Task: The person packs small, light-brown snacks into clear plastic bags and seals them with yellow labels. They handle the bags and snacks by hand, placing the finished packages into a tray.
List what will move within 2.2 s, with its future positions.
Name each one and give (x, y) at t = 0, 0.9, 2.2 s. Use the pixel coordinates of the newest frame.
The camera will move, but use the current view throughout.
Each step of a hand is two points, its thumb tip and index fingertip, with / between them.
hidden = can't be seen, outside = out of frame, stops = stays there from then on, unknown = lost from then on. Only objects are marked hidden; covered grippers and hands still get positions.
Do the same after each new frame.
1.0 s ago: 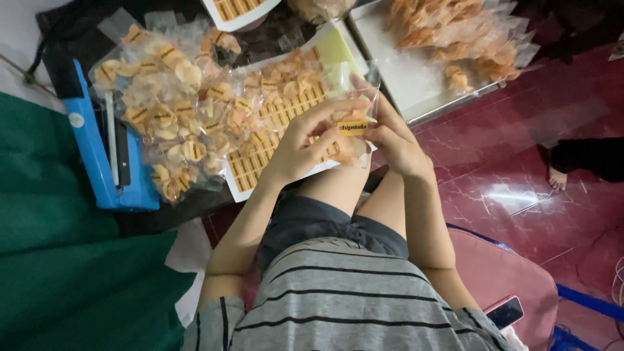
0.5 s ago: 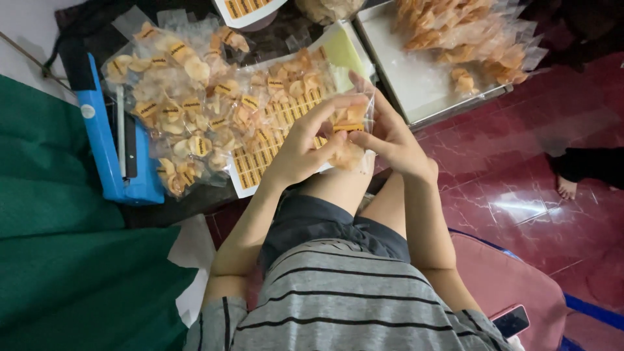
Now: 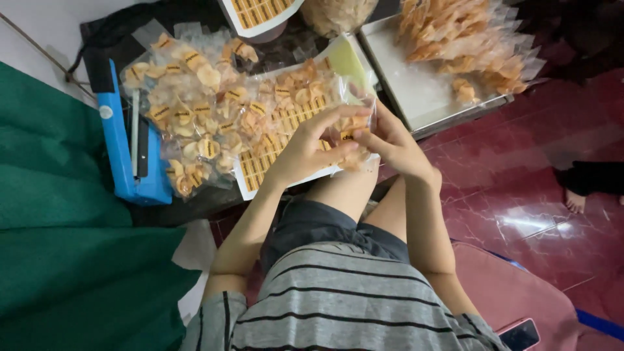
clear snack bag with yellow label: (352, 130) (269, 112) (200, 90)
left hand: (361, 146)/(368, 107) (249, 100)/(271, 84) (179, 79)/(188, 65)
right hand: (355, 132)/(352, 84) (280, 117)/(265, 76) (210, 91)/(198, 71)

